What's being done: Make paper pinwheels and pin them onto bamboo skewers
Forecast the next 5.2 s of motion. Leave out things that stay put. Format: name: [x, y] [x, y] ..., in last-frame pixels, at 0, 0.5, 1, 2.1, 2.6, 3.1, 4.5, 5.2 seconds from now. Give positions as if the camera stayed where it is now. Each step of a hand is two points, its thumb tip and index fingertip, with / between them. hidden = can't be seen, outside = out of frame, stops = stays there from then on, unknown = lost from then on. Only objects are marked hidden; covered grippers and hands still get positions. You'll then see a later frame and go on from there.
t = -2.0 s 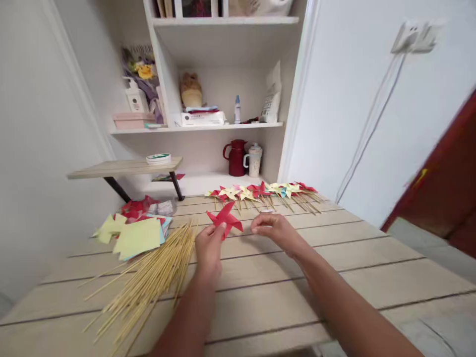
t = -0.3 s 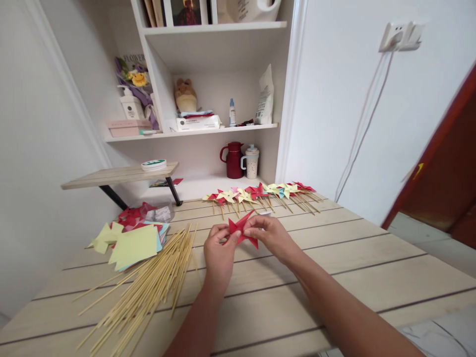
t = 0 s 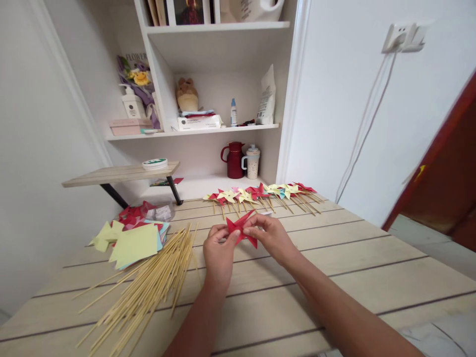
red paper pinwheel: [241, 228] [239, 227] [244, 225] [241, 225] [243, 224] [243, 225] [249, 233] [252, 241]
right hand: [245, 229]/[248, 233] [242, 228]/[250, 203] [240, 231]/[239, 226] [241, 227]/[239, 228] [242, 225]/[240, 225] [242, 225]/[240, 225] [249, 228]/[246, 229] [255, 230]/[246, 233]

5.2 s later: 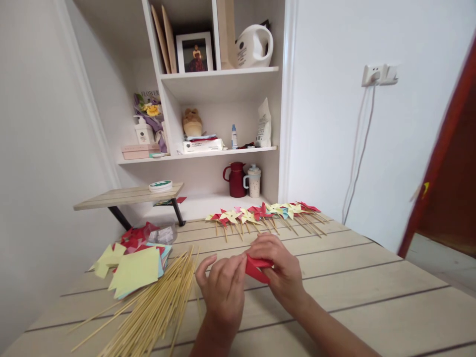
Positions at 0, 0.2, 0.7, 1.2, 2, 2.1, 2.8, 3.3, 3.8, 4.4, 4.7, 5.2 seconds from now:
red paper pinwheel: [256, 268] [256, 268] [255, 268] [256, 267] [244, 253] [246, 253] [257, 265] [255, 270] [254, 269] [243, 252] [242, 252] [249, 256]
left hand: [238, 263]/[250, 260] [237, 263]/[249, 259] [239, 262]/[248, 260] [238, 262]/[248, 259] [235, 254]/[238, 251] [234, 255]/[240, 252] [238, 264]/[249, 262] [231, 265]/[246, 261] [230, 265]/[246, 259] [240, 252]/[242, 256] [239, 250]/[241, 255] [234, 260]/[244, 256]
right hand: [258, 256]/[249, 259] [258, 255]/[249, 258] [258, 258]/[248, 261] [257, 254]/[250, 260] [249, 251]/[244, 247] [249, 251]/[245, 251] [260, 257]/[250, 257] [259, 260]/[250, 259] [260, 259]/[249, 258] [249, 248]/[246, 251] [248, 250]/[244, 250] [252, 253]/[249, 255]

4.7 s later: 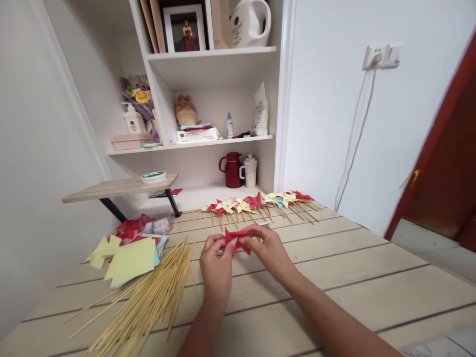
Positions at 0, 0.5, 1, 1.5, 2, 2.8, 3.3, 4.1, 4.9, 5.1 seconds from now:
red paper pinwheel: [237, 240] [243, 244] [250, 254] [252, 261] [246, 251] [239, 242] stops
left hand: [233, 239]/[236, 244] [228, 248]/[237, 244] [232, 251]/[241, 250] [232, 253]/[242, 253] [227, 247]/[235, 245] [238, 242]/[237, 240] [237, 244]/[235, 242] [218, 231]/[226, 231] [241, 248]/[237, 247] [235, 244]/[236, 247]
right hand: [242, 239]/[238, 239] [245, 241]/[243, 243] [251, 245]/[247, 242] [251, 247]/[245, 252] [248, 242]/[243, 248] [240, 241]/[245, 241] [242, 242]/[244, 241] [243, 241]/[247, 234] [241, 245]/[242, 240] [244, 241]/[244, 241]

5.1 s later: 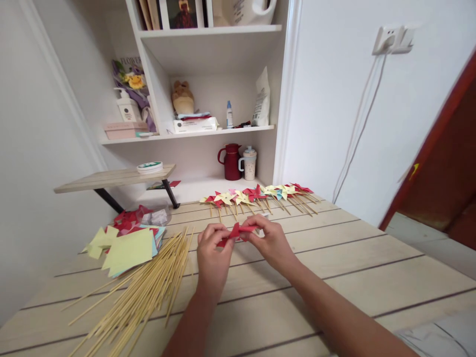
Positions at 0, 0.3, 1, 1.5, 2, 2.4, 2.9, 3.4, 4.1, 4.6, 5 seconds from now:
red paper pinwheel: [238, 232] [251, 243] [251, 246] [251, 250] [240, 239] [250, 247] [252, 242] [250, 224] [247, 232] [254, 223] [248, 228]
left hand: [233, 235]/[234, 238] [234, 242]/[242, 240] [231, 243]/[241, 240] [231, 243]/[241, 242] [223, 235]/[233, 234] [232, 242]/[242, 240] [232, 240]/[242, 236] [217, 224]/[212, 217] [211, 227]/[210, 222] [188, 239]/[197, 235] [180, 267]/[186, 269]
right hand: [243, 232]/[243, 231] [250, 233]/[246, 233] [249, 239]/[245, 234] [250, 240]/[242, 242] [245, 237]/[240, 233] [248, 240]/[243, 241] [250, 234]/[245, 239] [249, 220]/[250, 218] [245, 229]/[246, 228] [253, 222]/[252, 220] [248, 228]/[246, 226]

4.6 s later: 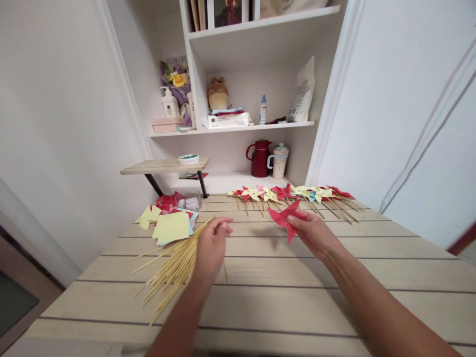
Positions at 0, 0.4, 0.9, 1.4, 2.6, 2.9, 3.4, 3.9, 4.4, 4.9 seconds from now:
red paper pinwheel: [286, 219] [280, 223] [280, 225] [279, 226] [279, 225] [279, 227] [278, 229] [277, 229] [282, 222] [295, 213]
bamboo skewer: hidden hidden hidden hidden hidden hidden hidden hidden [217, 215] [264, 219]
left hand: [225, 223]/[232, 221] [215, 247]/[219, 249] [206, 246]/[207, 251] [188, 240]/[185, 245] unknown
right hand: [286, 218]/[284, 216] [281, 222]/[278, 220] [279, 223]/[278, 224] [279, 224]/[277, 224] [279, 224]/[276, 223] [278, 225]/[276, 225] [277, 227]/[275, 229] [277, 227]/[275, 227] [281, 219]/[275, 219] [299, 211]/[300, 210]

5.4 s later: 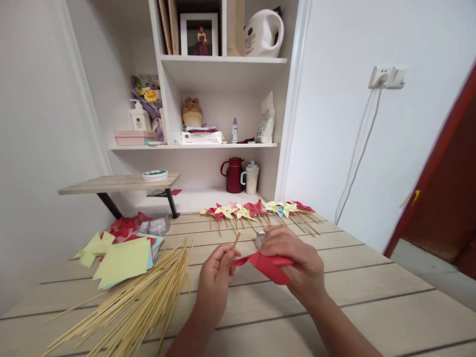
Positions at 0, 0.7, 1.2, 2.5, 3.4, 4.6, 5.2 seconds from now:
red paper pinwheel: [266, 266] [261, 274] [264, 275] [267, 279] [268, 278] [272, 279] [273, 279]
bamboo skewer: [233, 247] [239, 256] [242, 257] [247, 262] [248, 262] stops
left hand: [235, 250]/[239, 258] [234, 261]/[243, 260] [233, 264]/[244, 260] [235, 270]/[246, 263] [236, 270]/[247, 266] [234, 273]/[245, 261] [236, 272]/[247, 264]
right hand: [269, 255]/[261, 258] [267, 268]/[259, 264] [271, 269]/[262, 265] [275, 274]/[266, 269] [275, 270]/[265, 267] [280, 269]/[267, 268] [282, 272]/[268, 268]

